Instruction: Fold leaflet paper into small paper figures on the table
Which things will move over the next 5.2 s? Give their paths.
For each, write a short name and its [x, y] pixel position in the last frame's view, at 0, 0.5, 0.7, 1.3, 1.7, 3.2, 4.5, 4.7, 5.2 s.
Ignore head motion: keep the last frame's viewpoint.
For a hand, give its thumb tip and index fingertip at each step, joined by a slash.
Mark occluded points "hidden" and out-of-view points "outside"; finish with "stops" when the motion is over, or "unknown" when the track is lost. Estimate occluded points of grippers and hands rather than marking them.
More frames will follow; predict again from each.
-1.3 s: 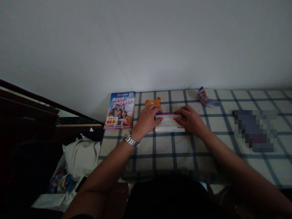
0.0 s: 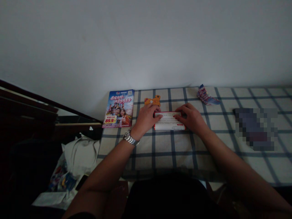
left hand: [161, 116]/[160, 112] [161, 116]/[159, 112] [161, 116]/[159, 112] [161, 116]/[159, 112] [161, 116]/[159, 112] [169, 126]/[172, 118] stops
right hand: [176, 115]/[175, 112] [176, 115]/[176, 112] [176, 115]/[176, 112] [176, 116]/[176, 113] [176, 115]/[176, 113] [175, 115]/[175, 114] [172, 125]/[171, 118] [172, 126]/[171, 117] [170, 127]/[170, 118]

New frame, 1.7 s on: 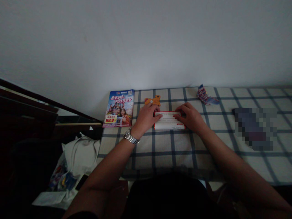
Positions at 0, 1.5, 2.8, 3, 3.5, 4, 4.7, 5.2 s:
left hand: [161, 116]/[159, 112] [169, 125]/[172, 117] [168, 124]/[172, 117] [168, 125]/[171, 117] stops
right hand: [176, 115]/[176, 112] [175, 115]/[175, 114] [172, 125]/[171, 117] [172, 125]/[171, 117] [170, 126]/[170, 117] [170, 127]/[170, 117] stops

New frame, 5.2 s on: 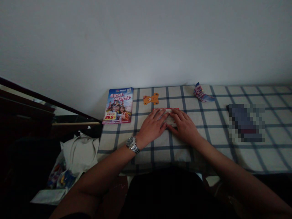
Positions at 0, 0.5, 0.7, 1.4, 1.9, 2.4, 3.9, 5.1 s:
right hand: [168, 125]/[168, 114] [168, 125]/[169, 113] [168, 125]/[169, 114] [169, 125]/[169, 114] [175, 126]/[172, 114] [180, 125]/[174, 116] [176, 126]/[173, 121] [175, 114]/[173, 113]

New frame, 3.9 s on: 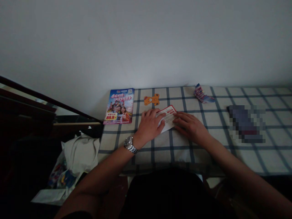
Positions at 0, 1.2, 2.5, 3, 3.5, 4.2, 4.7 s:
left hand: [164, 121]/[166, 115] [167, 121]/[168, 116] [168, 121]/[173, 115] [167, 121]/[173, 115] [167, 121]/[172, 115] [167, 121]/[173, 115] [168, 122]/[172, 118]
right hand: [177, 127]/[173, 122] [176, 115]/[174, 114] [177, 127]/[174, 122] [179, 125]/[175, 121] [176, 119]/[176, 118] [177, 131]/[174, 121] [176, 132]/[174, 126]

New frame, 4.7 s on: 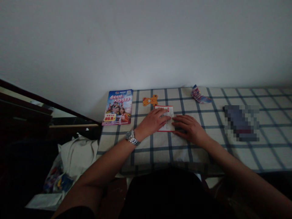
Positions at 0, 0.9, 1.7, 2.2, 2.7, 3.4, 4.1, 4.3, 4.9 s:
colorful leaflet with red-bordered white back: [164, 119] [163, 117] [165, 116] [165, 116] [165, 117] [162, 117] [164, 123] [166, 124] [168, 127]
left hand: [166, 122]/[170, 118] [166, 127]/[166, 126] [162, 115]/[165, 111] [162, 115]/[163, 111] [162, 115]/[162, 111] [162, 115]/[163, 112] [165, 116]/[164, 116] stops
right hand: [175, 132]/[173, 126] [175, 129]/[173, 127] [173, 116]/[173, 117] [172, 115]/[172, 113] [170, 116]/[169, 111] [170, 110]/[170, 108] [168, 114]/[169, 113] [168, 113]/[169, 113] [167, 115]/[168, 116]

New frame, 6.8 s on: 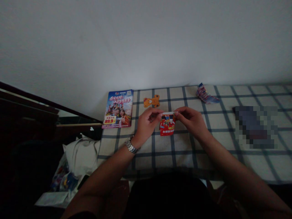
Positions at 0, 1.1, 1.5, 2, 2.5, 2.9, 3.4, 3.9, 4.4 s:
colorful leaflet with red-bordered white back: [167, 123] [169, 124] [169, 124] [168, 125] [169, 124] [170, 126] [173, 118] [169, 122] [169, 118]

